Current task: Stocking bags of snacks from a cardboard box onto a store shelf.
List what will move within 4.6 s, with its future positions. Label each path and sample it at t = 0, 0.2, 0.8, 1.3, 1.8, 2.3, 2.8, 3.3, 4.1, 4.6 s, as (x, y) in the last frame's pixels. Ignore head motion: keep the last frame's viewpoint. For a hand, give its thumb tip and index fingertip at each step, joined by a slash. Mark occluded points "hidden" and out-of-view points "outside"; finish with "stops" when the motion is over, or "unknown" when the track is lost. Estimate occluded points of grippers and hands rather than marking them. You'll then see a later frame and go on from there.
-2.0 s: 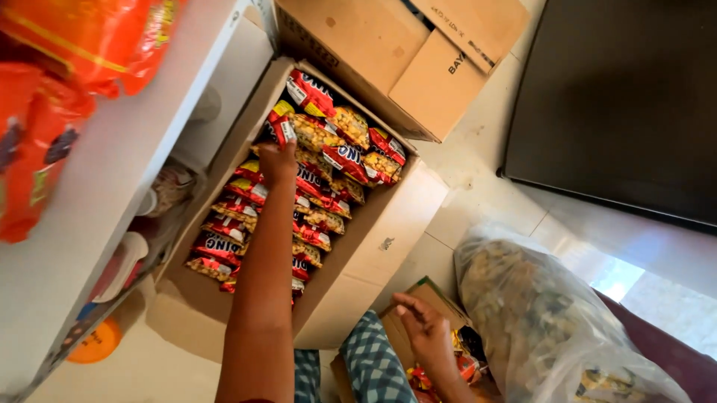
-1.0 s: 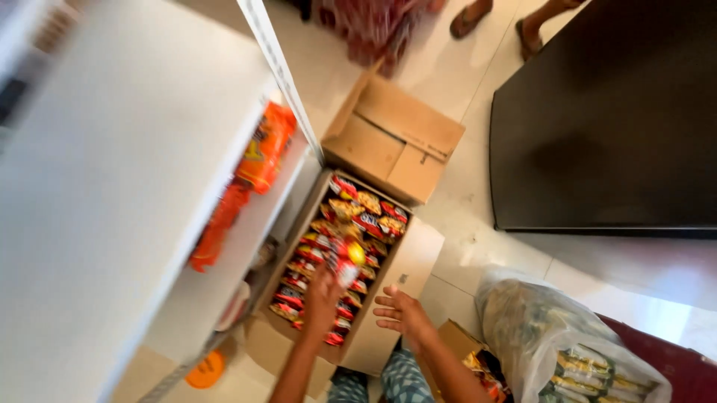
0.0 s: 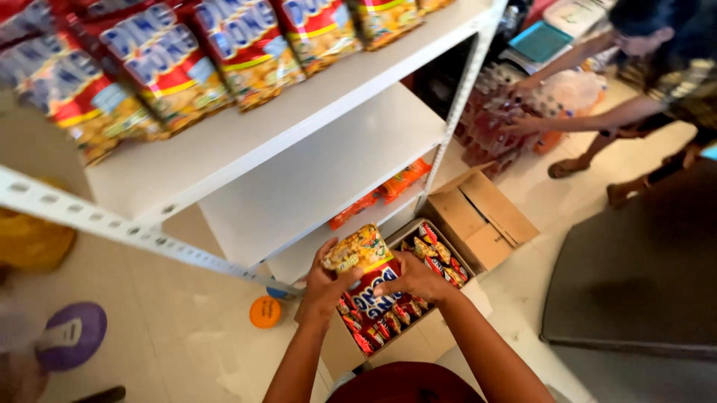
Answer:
red Ding Dong snack bag: (365, 272) (345, 265) (339, 264) (359, 273) (361, 294) (353, 306) (357, 319) (309, 230) (283, 229) (266, 195)
left hand: (357, 270)/(339, 244) (336, 262)/(326, 250) (322, 271)/(315, 258) (344, 297)/(325, 279) (340, 300)/(333, 277) (335, 329)/(331, 285) (359, 325)/(352, 293) (309, 224)/(302, 215) (280, 225)/(269, 212) (268, 194)/(253, 176)
right hand: (376, 290)/(367, 263) (366, 278)/(361, 255) (383, 251)/(378, 250) (394, 233)/(389, 242) (372, 241)/(377, 240) (350, 250)/(361, 251) (365, 225)/(355, 212) (348, 255)/(339, 244) (330, 253)/(323, 230) (292, 226)/(284, 194)

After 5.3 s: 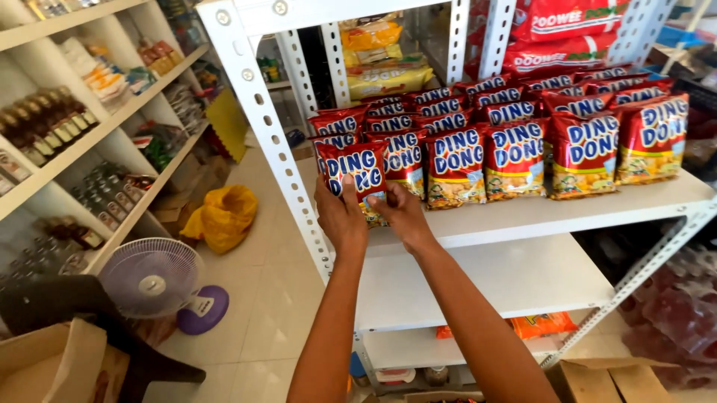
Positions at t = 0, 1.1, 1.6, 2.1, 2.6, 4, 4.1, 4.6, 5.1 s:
red Ding Dong snack bag: (355, 181) (335, 183) (335, 180) (333, 196) stops
red Ding Dong snack bag: hidden hidden hidden hidden (550, 379) outside outside outside outside
left hand: (347, 177)/(322, 174) (326, 184)/(303, 184) (338, 192)/(299, 189) (434, 301)/(409, 266) outside/(465, 399) outside outside outside outside
right hand: (369, 199)/(370, 187) (355, 219)/(359, 191) (360, 218)/(364, 192) (440, 238)/(439, 216) (573, 384)/(576, 373) outside outside outside outside

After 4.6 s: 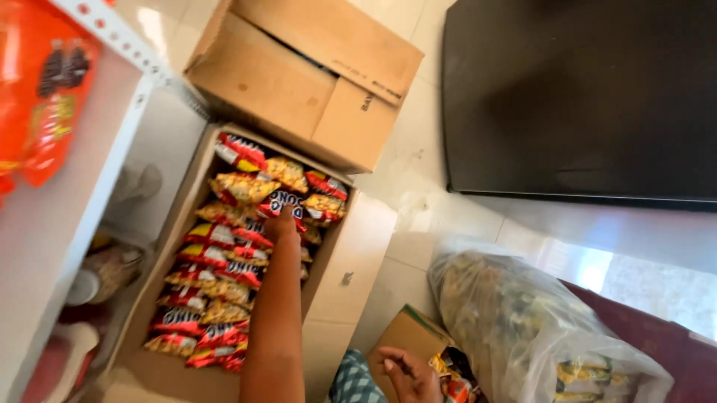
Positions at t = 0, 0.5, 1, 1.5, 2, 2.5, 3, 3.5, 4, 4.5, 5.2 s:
red Ding Dong snack bag: (283, 206) (251, 280) outside hidden hidden hidden hidden hidden hidden hidden hidden
left hand: (289, 201)/(271, 218) (248, 301)/(241, 291) outside unknown
right hand: (387, 364)/(384, 352) (354, 394)/(353, 366) unknown

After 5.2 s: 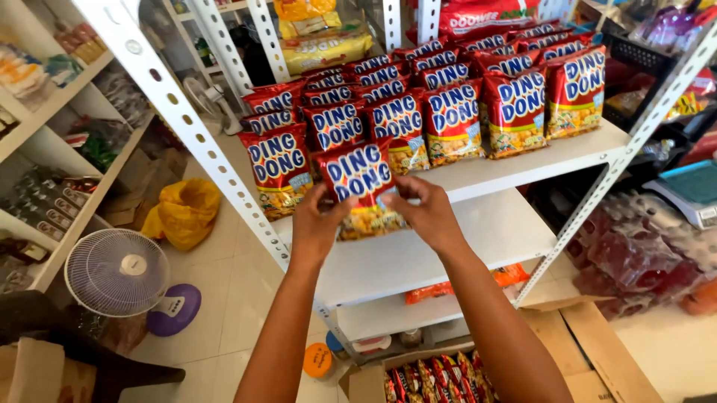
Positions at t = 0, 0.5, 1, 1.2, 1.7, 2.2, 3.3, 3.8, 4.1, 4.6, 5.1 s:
red Ding Dong snack bag: (362, 188) (339, 160) (343, 159) (341, 160) (343, 158) (341, 157) (345, 165) stops
left hand: (354, 201)/(340, 188) (330, 168)/(307, 160) (332, 175)/(316, 162) (322, 188)/(307, 168) (334, 192)/(318, 167) (334, 191)/(321, 166) (423, 380)/(432, 370) outside outside outside/(499, 402) outside
right hand: (385, 199)/(387, 184) (358, 165)/(361, 153) (363, 168)/(370, 159) (370, 171)/(382, 159) (379, 185)/(384, 173) (372, 184)/(380, 174) (447, 399)/(444, 392) outside outside outside outside

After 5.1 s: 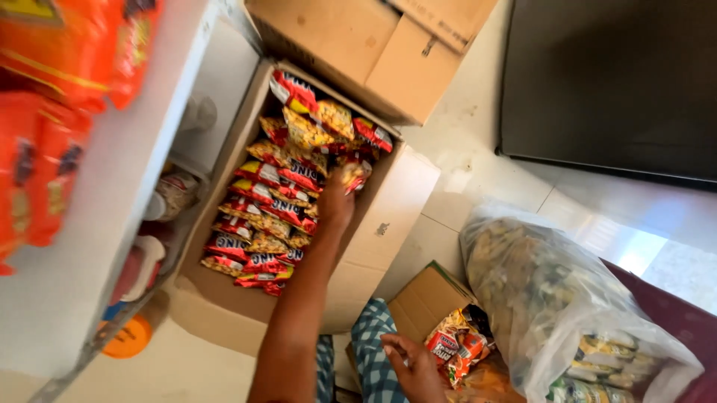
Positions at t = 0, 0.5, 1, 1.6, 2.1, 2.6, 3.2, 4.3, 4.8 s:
red Ding Dong snack bag: (353, 176) (345, 376) outside hidden hidden hidden hidden hidden hidden
left hand: (351, 195)/(337, 169) outside/(309, 367) outside unknown
right hand: (387, 348)/(385, 337) (405, 373)/(405, 318) outside unknown

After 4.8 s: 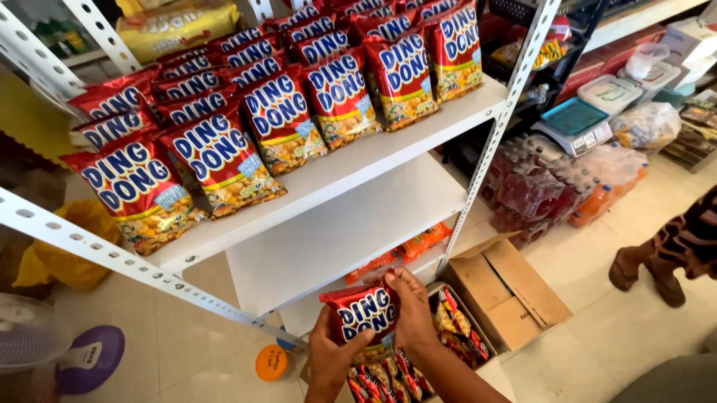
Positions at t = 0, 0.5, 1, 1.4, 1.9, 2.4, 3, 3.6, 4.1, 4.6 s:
red Ding Dong snack bag: (365, 317) (388, 305) (371, 323) (349, 269) (312, 129) (297, 131) (294, 136) (290, 136) (290, 135) hidden
left hand: (371, 332)/(347, 300) (388, 322)/(368, 288) (378, 343)/(347, 311) (354, 279)/(329, 257) (301, 187)/(277, 174) (298, 204)/(288, 184) (303, 204)/(289, 182) (301, 208)/(293, 180) (347, 310)/(341, 296) outside
right hand: (387, 275)/(380, 276) (391, 276)/(389, 268) (376, 280)/(376, 285) (379, 272)/(363, 240) (328, 156)/(322, 138) (314, 156)/(315, 138) (317, 153)/(319, 146) (320, 166)/(321, 141) (398, 221)/(394, 211) (434, 391)/(428, 385)

